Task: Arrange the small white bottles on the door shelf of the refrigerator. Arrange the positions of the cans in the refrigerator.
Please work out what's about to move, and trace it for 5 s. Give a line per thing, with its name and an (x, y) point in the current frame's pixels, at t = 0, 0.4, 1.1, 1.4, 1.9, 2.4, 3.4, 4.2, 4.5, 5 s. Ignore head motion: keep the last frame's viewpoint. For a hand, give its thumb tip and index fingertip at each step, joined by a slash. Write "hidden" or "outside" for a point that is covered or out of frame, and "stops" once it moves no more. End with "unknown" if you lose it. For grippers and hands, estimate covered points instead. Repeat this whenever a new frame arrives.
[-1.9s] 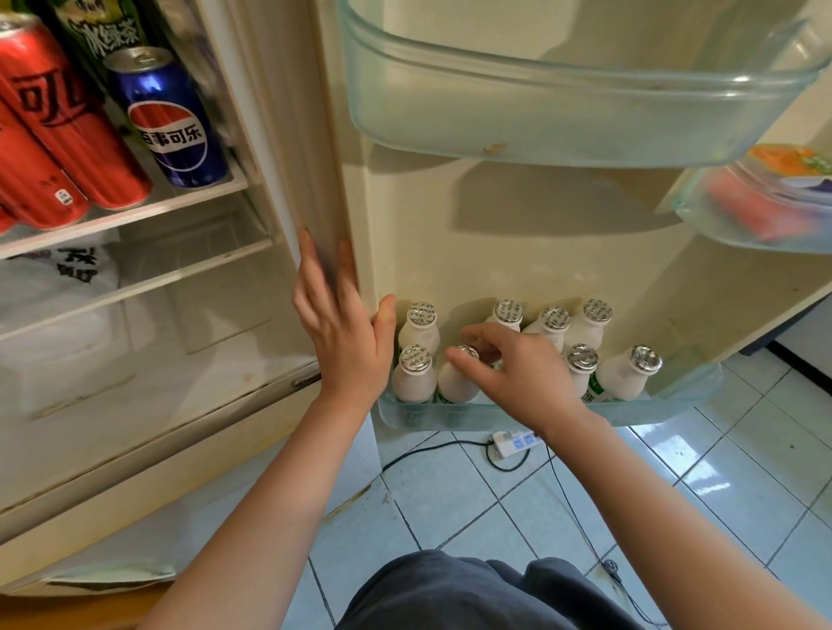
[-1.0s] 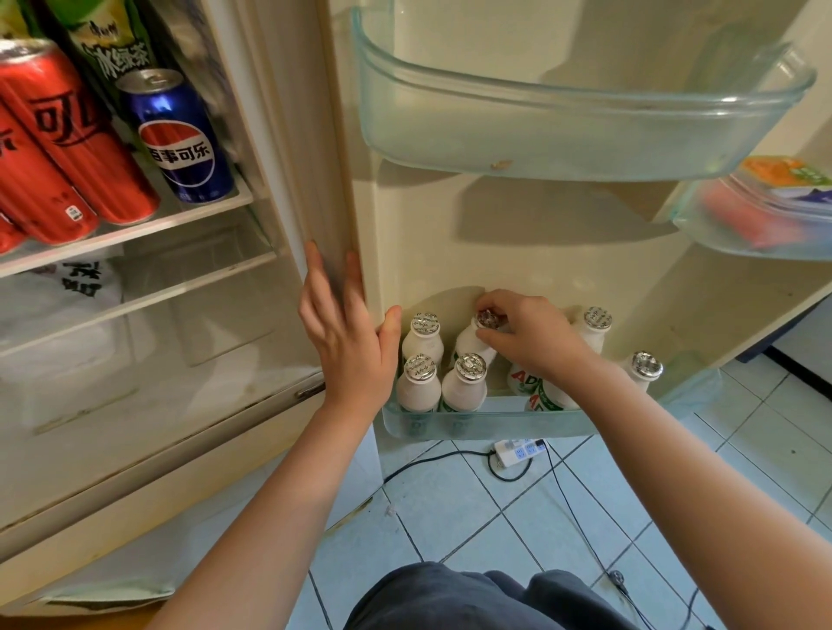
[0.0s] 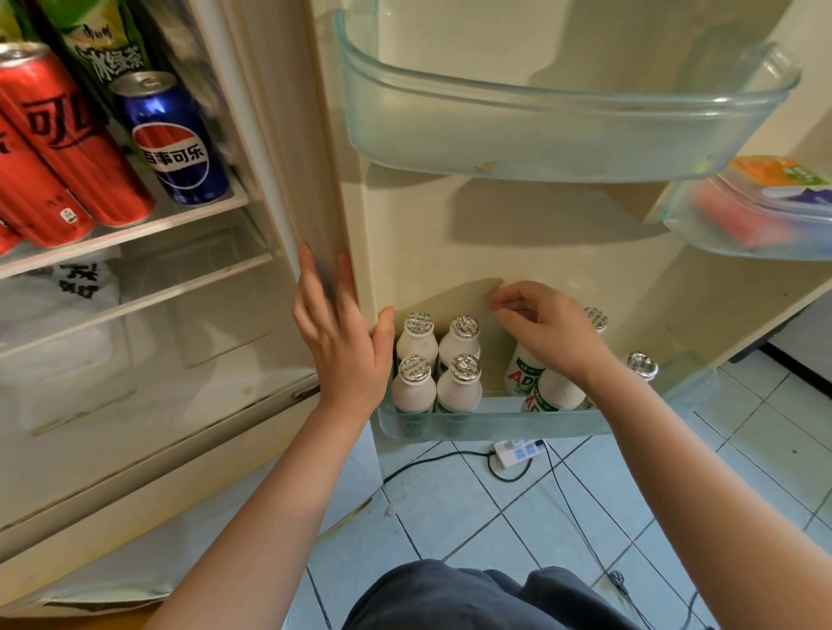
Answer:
small white bottle with foil cap: (556, 388) (567, 384) (525, 387) (505, 388) stops
small white bottle with foil cap: (525, 366) (525, 366) (525, 366) (525, 366) (525, 366) (544, 350) (502, 345) stops
small white bottle with foil cap: (634, 373) (634, 373) (634, 373) (634, 373) (634, 373) (634, 373) (634, 373) (634, 373) (625, 390) (566, 390)
left hand: (384, 299)/(341, 251) (382, 298)/(339, 248) (381, 299)/(338, 252) (381, 299)/(338, 254) (380, 303)/(337, 253) (380, 302)/(338, 252) (381, 303)/(341, 258) (380, 311)/(338, 274) (380, 310)/(337, 273) (379, 309)/(331, 274)
right hand: (503, 308)/(489, 294) (561, 338)/(562, 327) (523, 371)/(527, 341) (500, 375)/(497, 345) (523, 337)/(525, 319) (537, 321)/(547, 301) (502, 324)/(507, 304) (618, 356)/(623, 321) (612, 366)/(627, 354) (547, 365)/(564, 349)

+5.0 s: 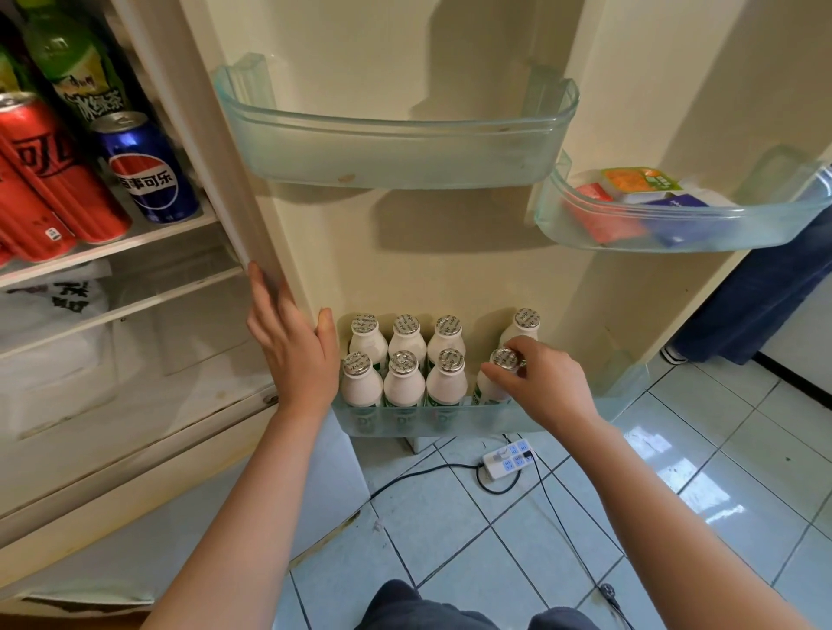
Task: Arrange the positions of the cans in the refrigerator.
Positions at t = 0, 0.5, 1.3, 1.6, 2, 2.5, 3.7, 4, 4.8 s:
small white bottle with foil cap: (519, 334) (519, 334) (519, 334) (519, 334) (519, 334) (518, 347) (484, 341) (485, 341) (455, 338)
left hand: (323, 309)/(281, 279) (321, 312)/(279, 280) (320, 315)/(277, 280) (321, 315)/(276, 277) (322, 314)/(278, 279) (323, 313)/(282, 283) (324, 315)/(283, 281) (323, 316)/(283, 282) (144, 362)/(156, 350)
right hand: (481, 359)/(502, 345) (478, 369)/(488, 351) (487, 378)/(489, 358) (484, 379)/(481, 356) (508, 348)/(505, 339) (515, 329)/(523, 322) (473, 331)/(489, 326) (478, 332)/(492, 325) (282, 335)/(263, 319)

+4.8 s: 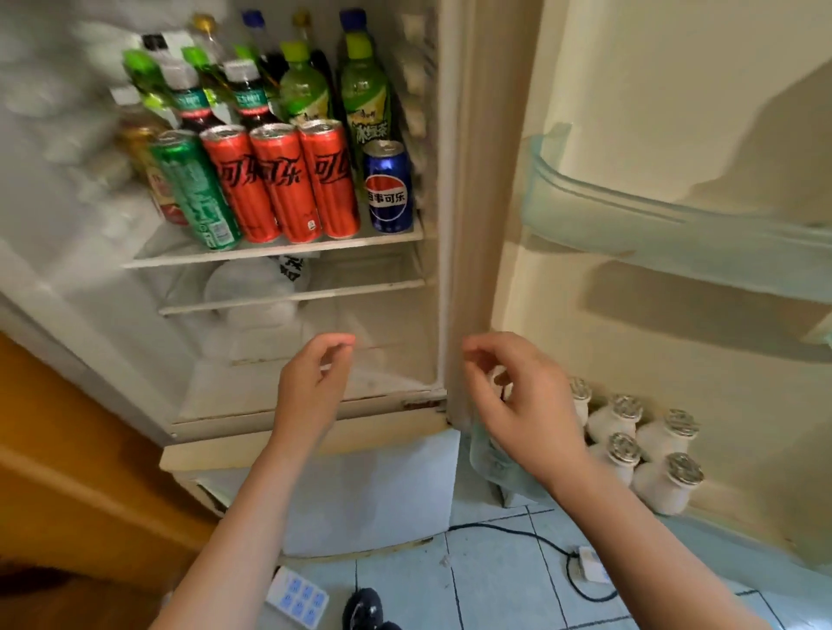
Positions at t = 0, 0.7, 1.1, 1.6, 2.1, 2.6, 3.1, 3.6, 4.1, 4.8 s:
blue Pepsi can: (387, 187) (374, 177) (382, 188) (384, 193) (295, 183) (185, 200) (127, 203) (152, 209) stops
red Coca-Cola can: (330, 179) (330, 179) (330, 179) (330, 179) (330, 179) (330, 179) (327, 171) (350, 185) (359, 190) (384, 185)
left hand: (348, 347)/(360, 341) (192, 179)/(182, 153) (221, 204)/(155, 161) (214, 198)/(154, 166) (265, 214)/(251, 159) (194, 221)/(148, 163) (158, 227)/(100, 179) (181, 234)/(126, 187) (186, 241)/(115, 214) (310, 231)/(278, 197)
right hand: (474, 367)/(462, 347) (353, 176)/(364, 137) (359, 182)/(374, 157) (364, 190)/(376, 177) (289, 153)/(306, 140) (203, 137)/(197, 134) (291, 175)/(290, 152) (325, 206)/(340, 174) (324, 214)/(353, 177) (358, 217)/(390, 178)

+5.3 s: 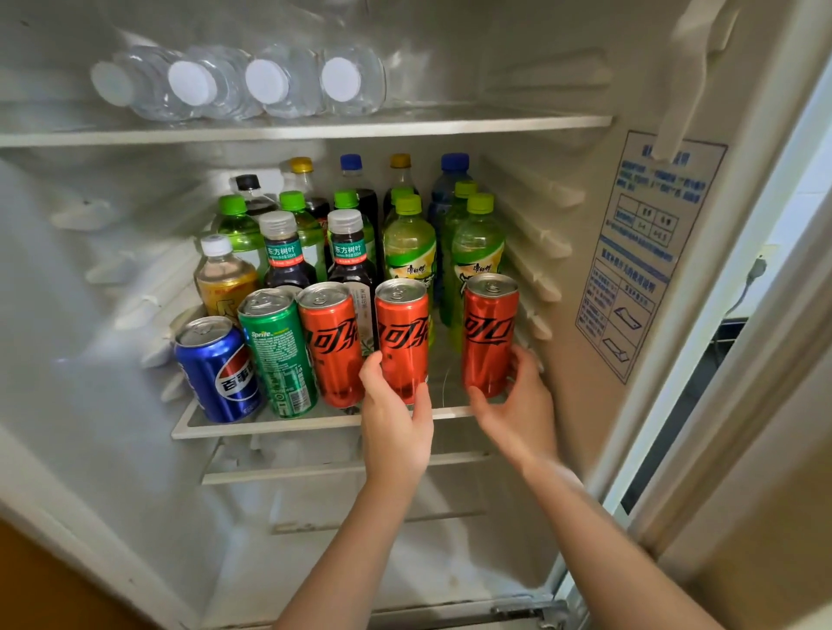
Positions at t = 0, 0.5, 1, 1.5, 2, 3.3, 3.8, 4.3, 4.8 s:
red Coca-Cola can: (333, 344) (333, 344) (333, 344) (333, 344) (333, 344) (333, 344) (333, 344) (340, 340) (353, 344)
left hand: (417, 383)/(381, 353) (427, 386)/(386, 350) (435, 380)/(389, 348) (427, 375)/(388, 346) (432, 378)/(391, 350) (306, 386)/(274, 357) (304, 392)/(257, 361) (302, 384)/(252, 353) (299, 392)/(254, 360)
right hand: (469, 388)/(502, 342) (469, 389)/(501, 344) (471, 390)/(503, 343) (468, 387)/(503, 340) (467, 382)/(502, 340) (470, 397)/(499, 371) (349, 396)/(368, 359) (327, 388)/(364, 349) (339, 399)/(386, 360)

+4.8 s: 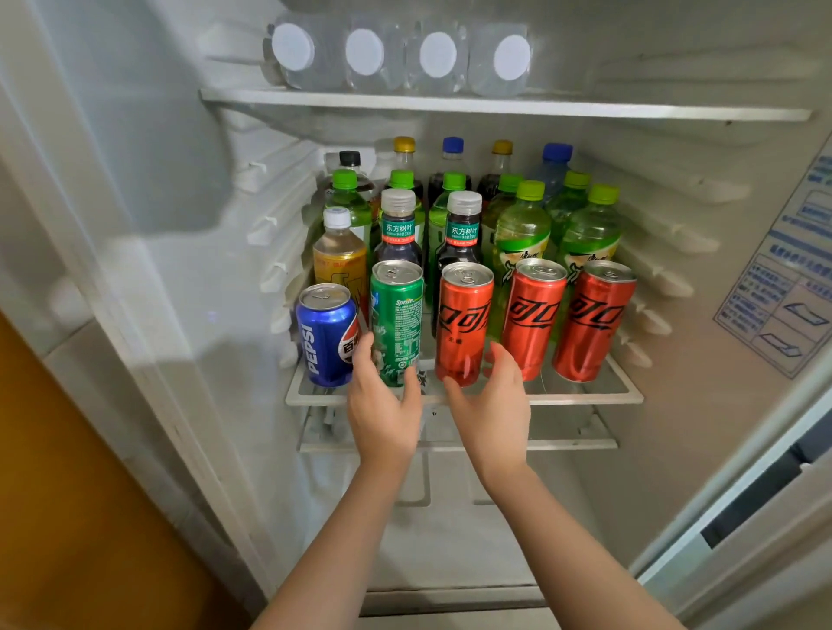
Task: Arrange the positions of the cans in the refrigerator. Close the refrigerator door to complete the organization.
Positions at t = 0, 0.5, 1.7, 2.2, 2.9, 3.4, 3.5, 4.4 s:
left hand: (410, 367)/(369, 332) (393, 372)/(368, 336) (426, 365)/(390, 338) (422, 369)/(384, 343) (417, 361)/(374, 340) (411, 358)/(372, 341) (380, 365)/(364, 352) (357, 358)/(298, 329)
right hand: (447, 376)/(492, 342) (453, 374)/(486, 340) (452, 377)/(484, 345) (454, 372)/(487, 339) (455, 366)/(485, 336) (450, 367)/(482, 337) (453, 372)/(481, 343) (458, 373)/(474, 350)

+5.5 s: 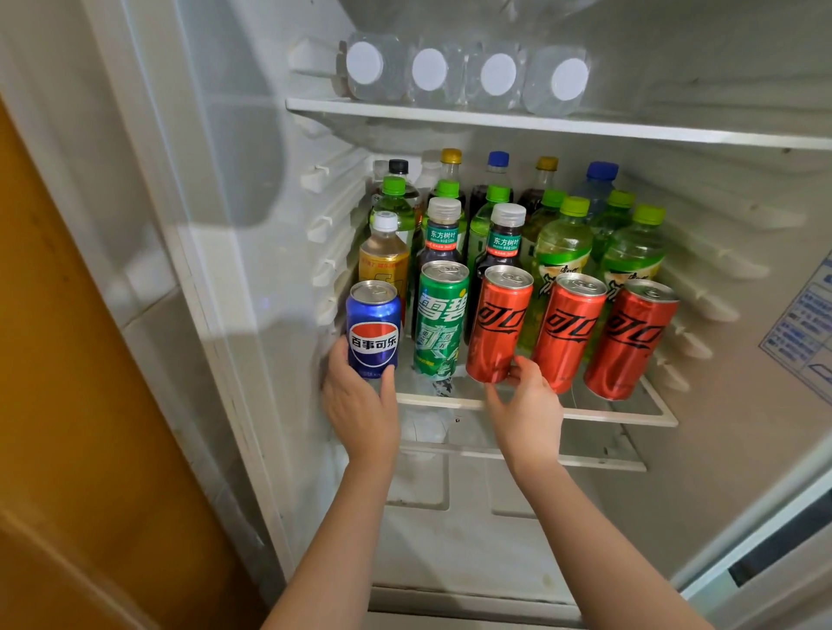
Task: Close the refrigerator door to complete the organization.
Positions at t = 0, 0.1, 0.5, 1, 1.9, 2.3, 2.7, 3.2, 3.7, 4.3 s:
refrigerator door: (796, 598) (796, 598) (796, 598) (796, 598) (796, 598) (796, 598) outside outside hidden hidden
left hand: (391, 369)/(340, 339) (390, 368)/(342, 337) (385, 368)/(346, 334) (392, 375)/(351, 338) (512, 515)/(520, 485) outside outside unknown
right hand: (489, 382)/(509, 357) (489, 383)/(508, 359) (489, 383)/(507, 360) (487, 389)/(516, 360) outside unknown

